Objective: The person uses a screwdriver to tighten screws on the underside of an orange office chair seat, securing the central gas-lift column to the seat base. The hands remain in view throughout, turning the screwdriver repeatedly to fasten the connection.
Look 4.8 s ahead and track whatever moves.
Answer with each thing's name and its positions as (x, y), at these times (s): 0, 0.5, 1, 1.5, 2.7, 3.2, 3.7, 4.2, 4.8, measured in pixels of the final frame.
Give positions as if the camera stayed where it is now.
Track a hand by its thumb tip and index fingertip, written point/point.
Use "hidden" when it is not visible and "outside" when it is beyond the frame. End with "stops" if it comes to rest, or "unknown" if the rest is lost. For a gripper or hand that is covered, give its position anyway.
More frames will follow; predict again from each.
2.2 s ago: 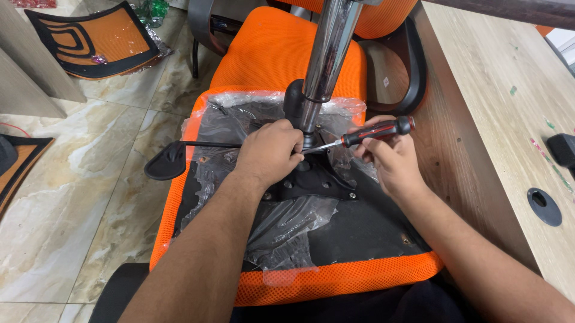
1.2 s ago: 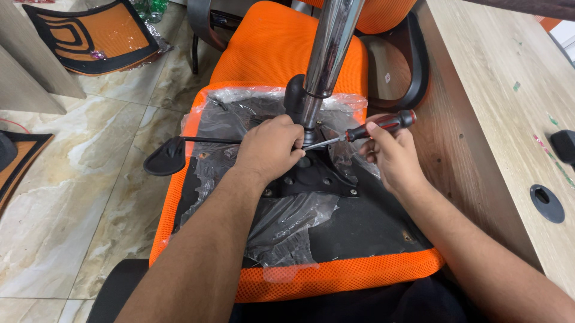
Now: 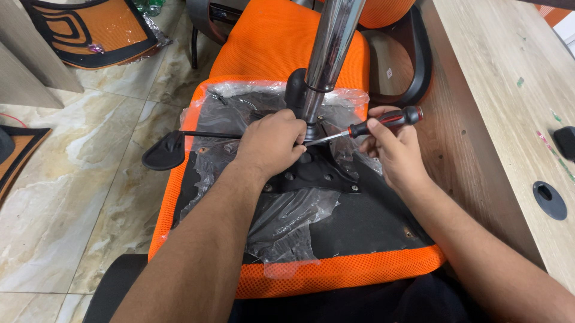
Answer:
red and black screwdriver: (377, 123) (377, 128) (373, 143) (373, 147) (374, 123) (374, 126) stops
right hand: (373, 122)/(373, 112) (370, 128)/(374, 116) (361, 141)/(369, 133) (355, 146)/(361, 135) (379, 129)/(379, 109) (382, 126)/(386, 110) (382, 128)/(391, 106) (376, 125)/(384, 120) (374, 122)/(387, 109)

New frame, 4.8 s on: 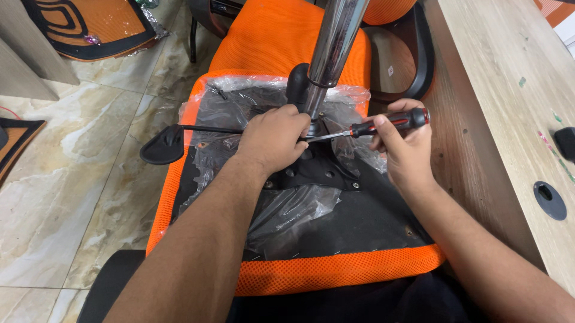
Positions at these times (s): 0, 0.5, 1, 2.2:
right hand: (380, 119)/(393, 106) (378, 119)/(389, 108) (377, 126)/(384, 124) (375, 126)/(375, 115)

